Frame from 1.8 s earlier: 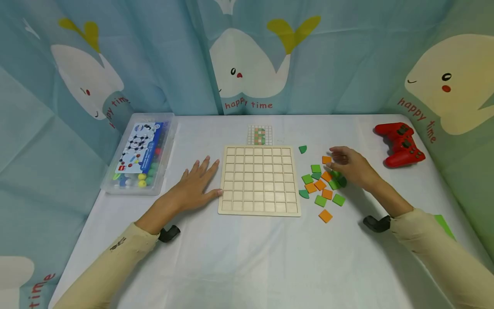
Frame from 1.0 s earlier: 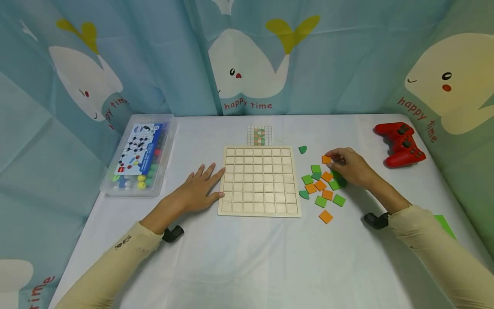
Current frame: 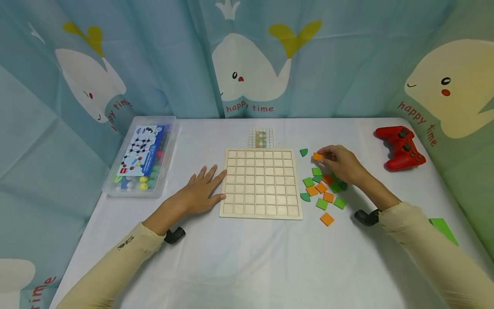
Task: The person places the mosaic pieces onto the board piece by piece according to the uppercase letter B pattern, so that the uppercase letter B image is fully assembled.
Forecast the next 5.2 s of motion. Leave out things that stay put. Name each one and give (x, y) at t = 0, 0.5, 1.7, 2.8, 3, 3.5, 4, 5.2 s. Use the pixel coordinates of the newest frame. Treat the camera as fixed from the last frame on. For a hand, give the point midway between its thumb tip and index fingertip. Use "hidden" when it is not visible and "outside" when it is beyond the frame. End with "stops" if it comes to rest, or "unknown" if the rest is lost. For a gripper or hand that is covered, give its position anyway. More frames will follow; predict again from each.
orange square tile: (317, 157) (283, 154) (250, 162) stops
right hand: (329, 157) (294, 154) (260, 163) (297, 153) (313, 154) (326, 168) (325, 168) (321, 165)

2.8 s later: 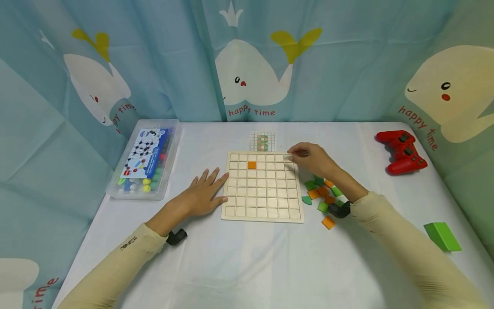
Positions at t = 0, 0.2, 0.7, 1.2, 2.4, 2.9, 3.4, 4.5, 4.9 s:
light green square tile: (318, 175) (318, 175) (318, 174) (317, 172) (313, 168) (287, 161) (267, 164) (261, 166) (261, 166)
right hand: (299, 156) (315, 157) (327, 171) (326, 171) (323, 168) (297, 161) (276, 164) (277, 164) (310, 152)

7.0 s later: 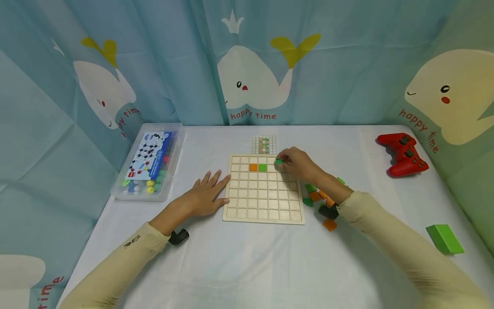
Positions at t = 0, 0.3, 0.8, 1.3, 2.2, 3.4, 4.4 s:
light green square tile: (341, 181) (341, 181) (341, 181) (341, 181) (341, 181) (336, 174) (275, 169)
right hand: (289, 163) (282, 168) (280, 170) (280, 171) (343, 174) (346, 174) (285, 169)

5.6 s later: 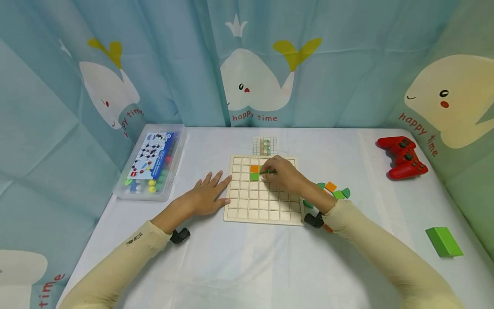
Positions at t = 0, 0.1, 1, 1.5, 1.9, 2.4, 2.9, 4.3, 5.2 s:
orange square tile: (331, 186) (331, 186) (331, 186) (329, 183) (324, 175) (288, 175) (273, 178) stops
orange square tile: (324, 195) (324, 195) (324, 195) (324, 195) (324, 195) (324, 195) (324, 195) (324, 195) (329, 178)
right hand: (273, 175) (282, 171) (341, 187) (338, 183) (332, 176) (298, 174) (283, 178) (326, 179) (338, 179)

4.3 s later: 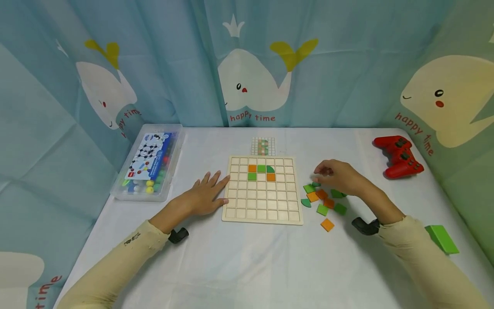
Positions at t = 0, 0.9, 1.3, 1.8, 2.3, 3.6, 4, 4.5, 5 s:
orange square tile: (322, 195) (327, 177) (323, 175) (285, 175) (255, 184) stops
light green square tile: (309, 188) (309, 188) (309, 188) (309, 188) (309, 188) (309, 188) (307, 185) (306, 179) (303, 176)
right hand: (323, 178) (335, 178) (332, 175) (295, 175) (265, 186) (315, 181) (318, 184) (315, 180) (312, 176)

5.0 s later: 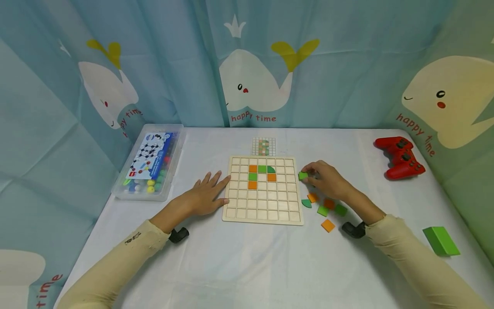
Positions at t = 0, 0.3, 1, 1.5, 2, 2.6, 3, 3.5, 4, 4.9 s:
light green square tile: (303, 176) (284, 179) (262, 185) stops
dark green quarter-circle tile: (316, 183) (316, 183) (316, 183) (316, 183) (316, 183) (314, 180) (313, 179) (306, 179) (279, 182) (310, 175)
right hand: (312, 177) (294, 180) (273, 188) (280, 184) (323, 186) (322, 182) (323, 180) (316, 179) (290, 184) (320, 175)

